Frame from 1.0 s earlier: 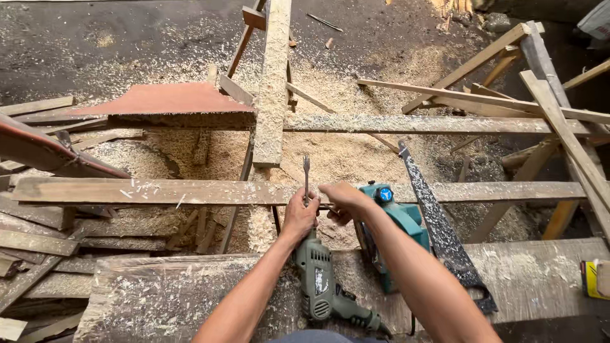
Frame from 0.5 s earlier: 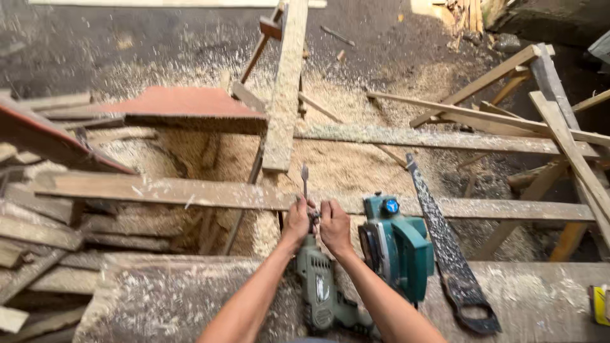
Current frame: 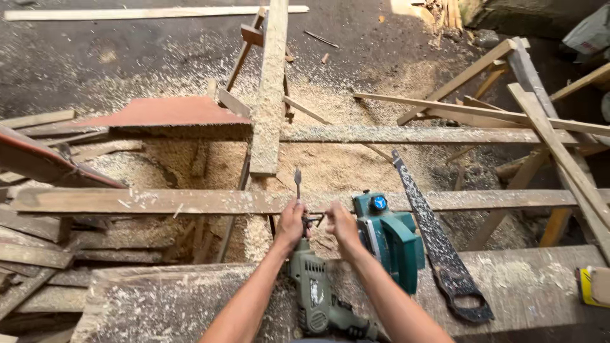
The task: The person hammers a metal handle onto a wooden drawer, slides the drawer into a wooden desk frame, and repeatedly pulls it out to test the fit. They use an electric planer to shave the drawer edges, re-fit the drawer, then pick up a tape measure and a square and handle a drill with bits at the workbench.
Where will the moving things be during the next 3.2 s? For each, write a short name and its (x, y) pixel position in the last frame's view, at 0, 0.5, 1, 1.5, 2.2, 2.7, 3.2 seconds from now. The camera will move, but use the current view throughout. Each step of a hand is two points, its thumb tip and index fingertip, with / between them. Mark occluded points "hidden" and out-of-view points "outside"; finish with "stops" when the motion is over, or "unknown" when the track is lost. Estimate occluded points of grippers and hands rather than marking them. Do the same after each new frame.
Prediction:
metal spade drill bit: (298, 187) (303, 197) (296, 194) (301, 192) (289, 161) (268, 218) (266, 250)
metal drill chuck key: (316, 220) (317, 230) (316, 227) (316, 224) (322, 232) (318, 217) (329, 211)
left hand: (299, 205)/(304, 205) (303, 212)/(308, 216) (295, 211)/(303, 216) (302, 208)/(305, 215) (295, 178)/(299, 182) (270, 235)/(266, 241) (273, 269)/(267, 275)
right hand: (329, 205)/(321, 216) (317, 218)/(315, 226) (308, 208)/(312, 216) (316, 212)/(316, 220) (315, 219)/(311, 220) (327, 220)/(325, 219) (336, 211)/(336, 208)

